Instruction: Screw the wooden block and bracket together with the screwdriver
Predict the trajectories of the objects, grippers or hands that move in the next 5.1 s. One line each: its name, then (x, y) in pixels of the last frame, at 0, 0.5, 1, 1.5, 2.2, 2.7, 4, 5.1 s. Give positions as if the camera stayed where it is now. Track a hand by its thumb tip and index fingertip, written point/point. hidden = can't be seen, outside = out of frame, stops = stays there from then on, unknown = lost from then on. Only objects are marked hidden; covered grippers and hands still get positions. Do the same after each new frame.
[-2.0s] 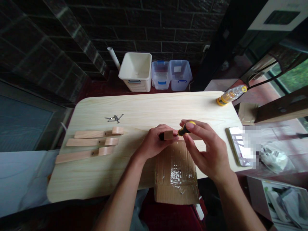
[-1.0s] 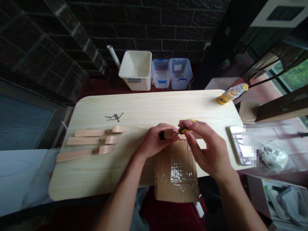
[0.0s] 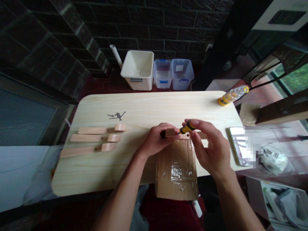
yellow and black screwdriver: (187, 127) (189, 127) (191, 128) (193, 135) (198, 138) (194, 127) (199, 125) (200, 127)
left hand: (181, 136)/(178, 136) (181, 136)/(178, 137) (181, 138)/(180, 135) (184, 141)/(179, 136) (187, 143)/(179, 139) (182, 137)/(178, 135) (187, 135)/(185, 133) (187, 135)/(184, 133)
right hand: (192, 135)/(190, 122) (192, 137)/(192, 125) (194, 136)/(196, 125) (197, 145)/(197, 133) (203, 147)/(200, 134) (199, 136)/(194, 124) (200, 133)/(202, 121) (199, 137)/(202, 126)

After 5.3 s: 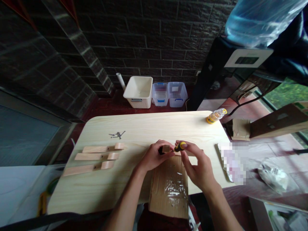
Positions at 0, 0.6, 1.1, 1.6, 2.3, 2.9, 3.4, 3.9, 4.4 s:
right hand: (183, 155)/(180, 146) (182, 154)/(179, 146) (181, 153)/(179, 145) (181, 154)/(179, 146) (181, 154)/(182, 147) (182, 157)/(181, 149) (186, 157)/(182, 153) (186, 158)/(181, 153) (185, 156)/(182, 151)

